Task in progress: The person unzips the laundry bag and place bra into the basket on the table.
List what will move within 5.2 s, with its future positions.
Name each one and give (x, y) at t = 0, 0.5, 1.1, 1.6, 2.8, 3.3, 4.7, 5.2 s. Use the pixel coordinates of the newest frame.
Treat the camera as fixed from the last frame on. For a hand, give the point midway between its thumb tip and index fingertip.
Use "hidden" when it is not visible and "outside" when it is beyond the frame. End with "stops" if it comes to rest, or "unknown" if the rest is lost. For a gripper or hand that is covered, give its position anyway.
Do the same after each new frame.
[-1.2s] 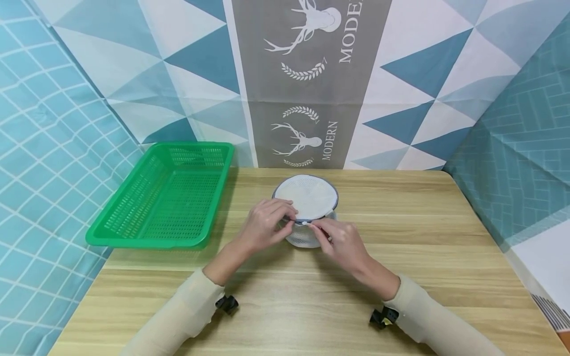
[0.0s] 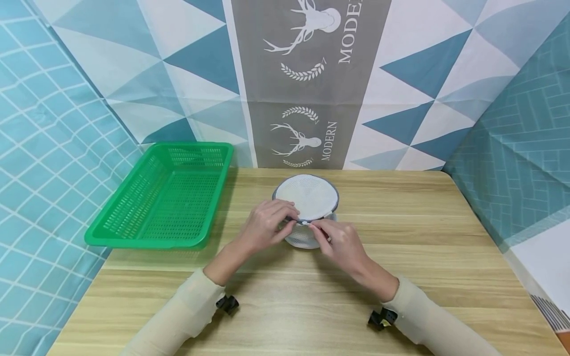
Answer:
left hand: (291, 221) (290, 222) (291, 222) (291, 221) (291, 222) (290, 223) (274, 196) (273, 200)
right hand: (306, 229) (306, 227) (306, 229) (306, 228) (304, 229) (306, 230) (320, 224) (304, 228)

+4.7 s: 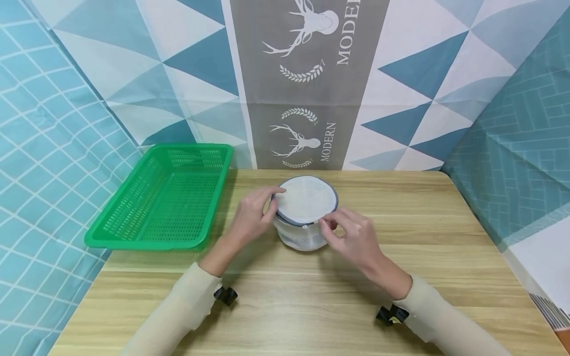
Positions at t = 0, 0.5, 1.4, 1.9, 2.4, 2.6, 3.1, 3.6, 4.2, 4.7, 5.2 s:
left hand: (273, 196) (273, 200) (273, 216) (270, 202) (276, 209) (278, 215) (274, 205) (276, 211) (283, 224) (275, 208) (283, 218)
right hand: (319, 224) (304, 228) (320, 223) (302, 230) (312, 229) (321, 225) (309, 227) (303, 234) (318, 226) (305, 230) (323, 227)

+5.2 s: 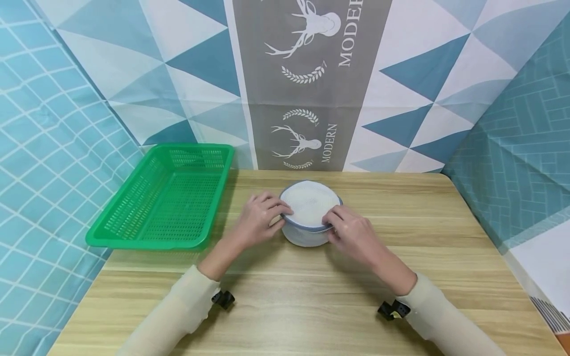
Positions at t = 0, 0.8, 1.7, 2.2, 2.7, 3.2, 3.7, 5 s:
left hand: (284, 219) (277, 205) (282, 212) (280, 214) (277, 214) (278, 216) (285, 219) (281, 208)

